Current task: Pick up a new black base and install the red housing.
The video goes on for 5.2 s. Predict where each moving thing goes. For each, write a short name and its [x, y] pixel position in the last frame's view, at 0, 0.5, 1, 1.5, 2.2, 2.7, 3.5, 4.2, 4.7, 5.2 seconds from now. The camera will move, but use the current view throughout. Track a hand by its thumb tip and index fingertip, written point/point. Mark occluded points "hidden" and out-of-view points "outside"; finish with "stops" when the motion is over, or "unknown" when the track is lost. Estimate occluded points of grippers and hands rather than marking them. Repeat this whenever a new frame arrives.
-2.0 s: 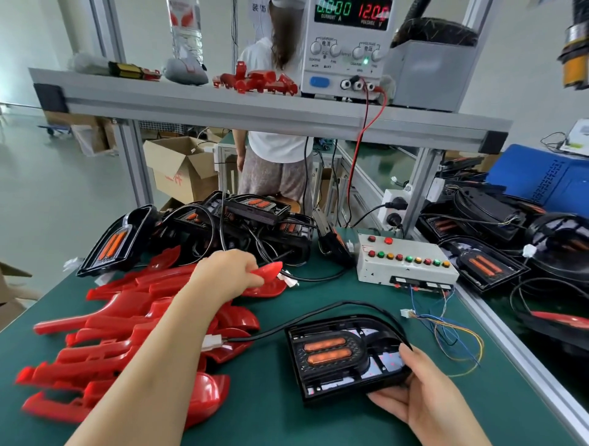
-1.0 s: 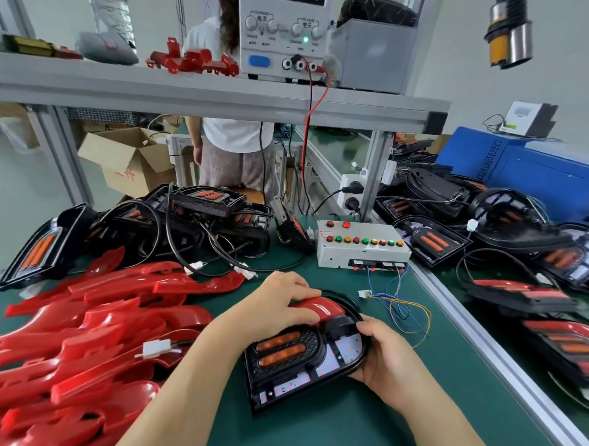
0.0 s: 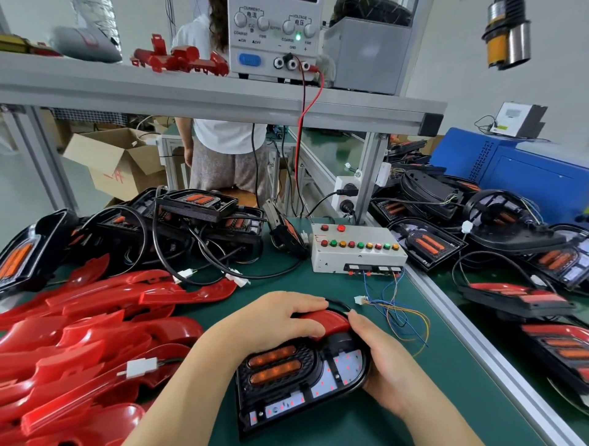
curved red housing piece: [320, 321] [309, 324] [306, 324] [311, 325] [312, 326] [313, 326] [310, 332] [305, 325] [287, 332] [288, 330]
left hand: [323, 329]/[331, 299] [299, 295]/[300, 296] [307, 293]/[300, 303] [301, 302]/[296, 315] [293, 308]/[294, 303] [277, 320]/[304, 285] [282, 314]/[299, 289] [266, 315]/[294, 278] [244, 298]/[224, 317] [138, 342]/[137, 333]
right hand: [347, 311]/[324, 318] [340, 317]/[325, 314] [334, 315]/[322, 312] [340, 311]/[325, 315] [336, 315]/[328, 314] [333, 311]/[323, 316] [313, 286]/[317, 303] [325, 312]/[314, 316] [340, 333]/[313, 336] [344, 330]/[321, 333]

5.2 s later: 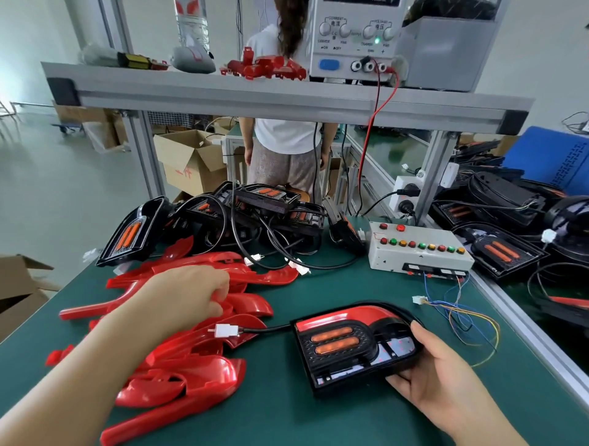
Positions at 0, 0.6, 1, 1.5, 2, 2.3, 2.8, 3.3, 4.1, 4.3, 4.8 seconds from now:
black tail light base with cable: [354, 348] [356, 344] [353, 346] [360, 360] [356, 348] [356, 348] [353, 349] stops
curved red housing piece: [348, 315] [349, 314] [347, 314] [329, 318] [312, 323] [308, 324] [311, 324] [339, 315] [346, 319] stops
curved red housing piece: hidden [231, 273] [263, 281] [375, 321] [396, 350] [392, 344] [395, 350] [388, 348] [399, 355] stops
left hand: [223, 306]/[224, 298] [217, 300]/[222, 286] [280, 282]/[282, 272] [395, 310]/[388, 298] [406, 333]/[393, 333] [403, 316]/[397, 322] [404, 321]/[393, 323] [391, 332]/[383, 317] [396, 366]/[379, 351] [394, 370]/[378, 353] [393, 370]/[377, 350]
right hand: [404, 322]/[380, 323] [401, 321]/[376, 322] [405, 319]/[375, 322] [411, 328]/[371, 331] [412, 327]/[368, 331] [410, 327]/[368, 330] [409, 330]/[369, 333] [413, 328]/[371, 335] [411, 335]/[379, 323] [412, 334]/[382, 319] [411, 327]/[381, 320]

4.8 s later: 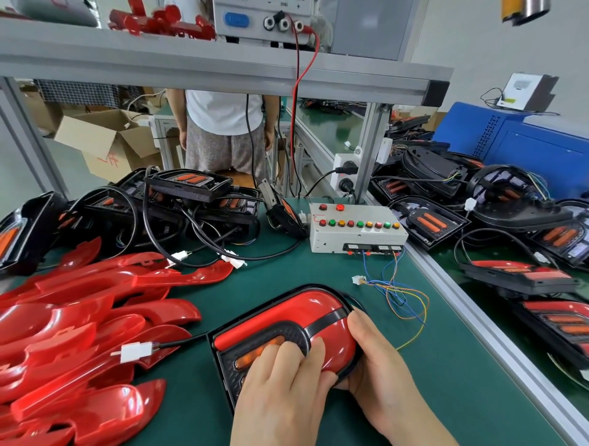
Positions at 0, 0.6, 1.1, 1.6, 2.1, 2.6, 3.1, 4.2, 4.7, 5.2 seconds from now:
black tail light base with cable: [283, 348] [303, 310] [300, 312] [308, 315] [314, 323] [321, 328] [322, 328] [299, 314] [294, 335] [295, 338]
curved red housing piece: [279, 314] [294, 274] [292, 276] [305, 281] [311, 290] [322, 300] [320, 296] [287, 282] [300, 276] [301, 277]
curved red housing piece: [334, 346] [330, 325] [327, 330] [333, 337] [338, 344] [341, 349] [345, 349] [329, 332] [315, 351] [314, 350]
left hand: [329, 367]/[314, 345] [294, 344]/[283, 312] [292, 340]/[274, 314] [304, 359]/[280, 317] [316, 376]/[292, 317] [320, 374]/[297, 320] [323, 389]/[302, 316] [305, 365]/[297, 325] [342, 291]/[302, 252] [336, 289]/[301, 270]
right hand: [345, 317]/[317, 312] [363, 282]/[331, 285] [357, 285]/[330, 282] [371, 258]/[345, 286] [375, 260]/[349, 283] [387, 249]/[363, 291] [388, 244]/[359, 283] [344, 297]/[326, 290] [329, 285]/[315, 287] [331, 271]/[317, 286]

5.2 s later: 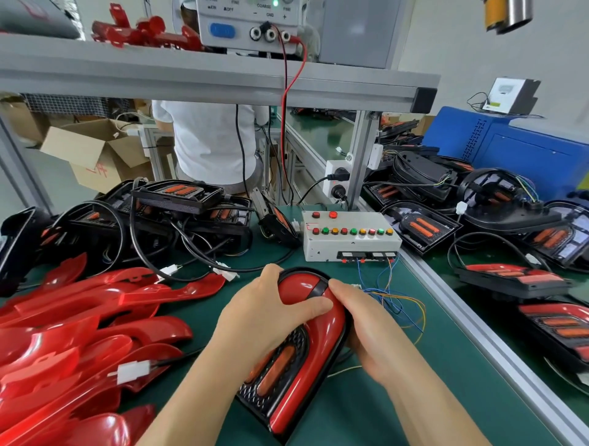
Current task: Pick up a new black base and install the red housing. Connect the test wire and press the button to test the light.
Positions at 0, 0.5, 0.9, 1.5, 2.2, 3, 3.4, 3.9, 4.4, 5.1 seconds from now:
black tail light base with cable: [290, 354] [288, 352] [292, 352] [300, 354] [298, 320] [295, 328] [305, 356] [311, 363] [286, 354] [288, 346]
curved red housing piece: [294, 290] [291, 288] [307, 289] [325, 297] [291, 287] [286, 294] [291, 320] [299, 328] [270, 326] [277, 318]
curved red housing piece: [310, 366] [312, 364] [319, 364] [325, 370] [321, 343] [322, 349] [338, 378] [342, 381] [311, 362] [318, 354]
left hand: [331, 303]/[295, 282] [332, 297]/[288, 285] [343, 302]/[296, 276] [359, 323]/[308, 281] [296, 370]/[272, 341] [292, 366]/[272, 348] [290, 409]/[279, 397] [188, 334]/[194, 326] [231, 245]/[241, 229] [232, 179]/[236, 188]
right hand: [325, 282]/[312, 298] [324, 280]/[305, 293] [325, 253]/[318, 273] [335, 245]/[325, 274] [355, 248]/[326, 279] [346, 251]/[329, 275] [344, 277]/[334, 306] [342, 278]/[338, 292] [323, 293]/[310, 290] [425, 249]/[414, 243]

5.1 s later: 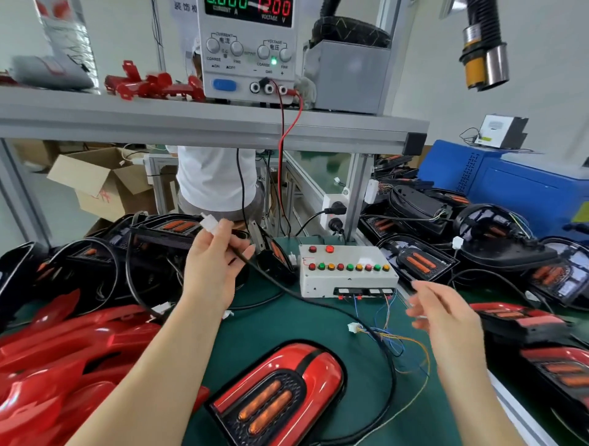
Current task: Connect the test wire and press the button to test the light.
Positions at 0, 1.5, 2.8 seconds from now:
test wires with white connector: [355, 327] [339, 311] [398, 307]
left hand: [228, 219]/[231, 228] [329, 316]/[334, 305] [279, 375]/[266, 376]
right hand: [420, 290]/[409, 284] [346, 311]/[344, 311] [405, 327]/[405, 339]

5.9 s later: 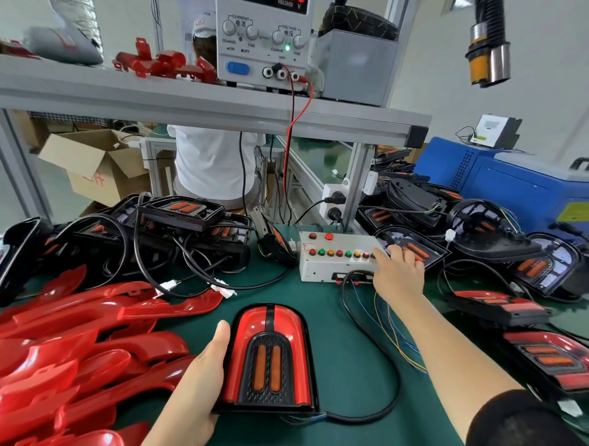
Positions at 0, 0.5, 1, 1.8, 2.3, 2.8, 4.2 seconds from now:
black tail light base with cable: hidden [269, 361] [269, 360] [271, 361] [271, 361] [270, 361] [250, 364]
curved red housing piece: hidden [241, 346] [243, 346] [243, 347] [243, 347] [243, 347] [249, 327]
curved red housing piece: hidden [300, 348] [299, 348] [300, 348] [299, 348] [299, 348] [270, 371]
test wires with white connector: [391, 317] [391, 317] [391, 317] [391, 317] hidden hidden [402, 311]
right hand: [384, 267]/[376, 245] [384, 268]/[375, 246] [352, 267]/[333, 241] [348, 266]/[329, 242] [337, 265]/[312, 241] [338, 263]/[323, 238] [401, 313]/[405, 309]

